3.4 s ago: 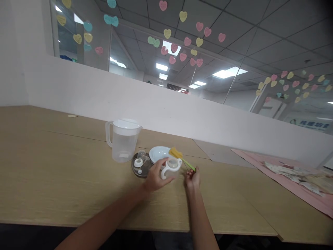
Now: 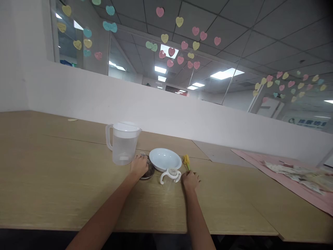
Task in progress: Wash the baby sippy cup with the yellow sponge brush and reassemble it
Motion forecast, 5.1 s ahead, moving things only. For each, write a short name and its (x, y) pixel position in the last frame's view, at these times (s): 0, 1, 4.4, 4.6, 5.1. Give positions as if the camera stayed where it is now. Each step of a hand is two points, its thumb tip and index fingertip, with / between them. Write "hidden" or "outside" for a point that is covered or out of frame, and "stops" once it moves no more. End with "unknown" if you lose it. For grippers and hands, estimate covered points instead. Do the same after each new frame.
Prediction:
left hand: (146, 163)/(146, 161) (147, 161)/(145, 159) (160, 163)/(161, 164) stops
right hand: (188, 174)/(188, 174) (189, 172)/(188, 173) (193, 163)/(189, 165) stops

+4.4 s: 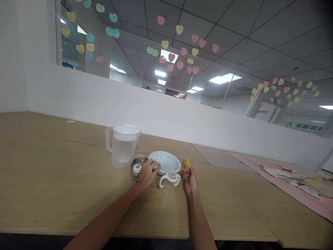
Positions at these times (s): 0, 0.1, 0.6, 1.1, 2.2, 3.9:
right hand: (192, 166)/(189, 169) (192, 167)/(189, 169) (192, 166)/(189, 169) (191, 166)/(188, 169) (188, 165)/(185, 168) (184, 166)/(182, 168)

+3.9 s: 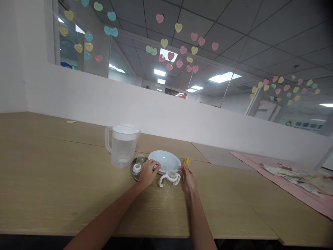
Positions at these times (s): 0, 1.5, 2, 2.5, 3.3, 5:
clear straw with white weight: (158, 167) (164, 169) (165, 166) (168, 170) (161, 162) (156, 161)
left hand: (159, 166)/(160, 167) (166, 167)/(168, 168) (165, 167)/(169, 166) (168, 169)/(173, 168) (165, 166)/(171, 164) (159, 163)/(161, 164)
right hand: (184, 165)/(182, 167) (174, 168)/(174, 170) (181, 165)/(180, 168) (175, 168)/(175, 171) (177, 167)/(178, 172) (188, 165)/(188, 167)

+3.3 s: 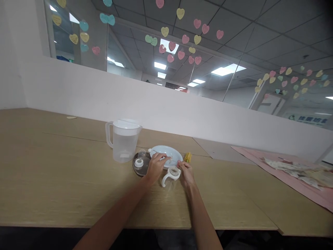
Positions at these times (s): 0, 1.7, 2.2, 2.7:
left hand: (166, 161)/(172, 159) (160, 158)/(162, 159) (158, 158)/(160, 158) (161, 157)/(162, 156)
right hand: (178, 161)/(179, 167) (189, 160)/(189, 162) unknown

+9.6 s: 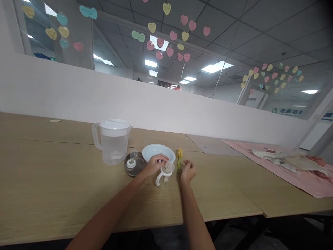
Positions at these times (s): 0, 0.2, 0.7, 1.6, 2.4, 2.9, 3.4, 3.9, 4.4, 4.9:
clear straw with white weight: (166, 174) (165, 178) (167, 182) hidden (163, 183) stops
white lid ring with spout: (131, 163) (131, 163) (131, 163) (131, 163) (131, 163) (135, 158) (139, 154) (157, 159) (162, 155) (168, 164)
left hand: (167, 164)/(169, 165) (165, 163)/(168, 165) (168, 171)/(174, 168) (170, 172)/(176, 169) (165, 170)/(167, 158) (137, 160)/(139, 154) (136, 153)/(139, 147) (155, 154)/(155, 151) (158, 158)/(160, 155) (165, 171)/(170, 170)
right hand: (190, 162)/(186, 162) (182, 160)/(179, 160) (176, 164)/(174, 168) (175, 166)/(173, 168) (178, 165)/(177, 163) (179, 167)/(179, 164) (179, 166)/(179, 164) (174, 160)/(172, 159) (172, 165)/(172, 156) (166, 170)/(171, 159)

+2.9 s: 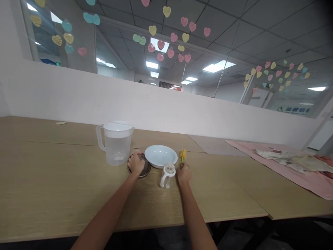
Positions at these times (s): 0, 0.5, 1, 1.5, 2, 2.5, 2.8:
white lid ring with spout: (138, 159) (142, 155) (159, 159) (164, 156) (170, 164) (172, 164) (171, 166)
left hand: (140, 161)/(141, 154) (139, 153)/(142, 148) (157, 155)/(157, 151) (160, 159)/(162, 155) (167, 171)/(172, 170) (166, 167)/(172, 161) (166, 166)/(171, 163)
right hand: (182, 167)/(181, 165) (181, 167)/(182, 164) (176, 160)/(174, 160) (174, 165)/(174, 157) (168, 171)/(173, 159) (168, 166)/(176, 162) (166, 167)/(174, 164)

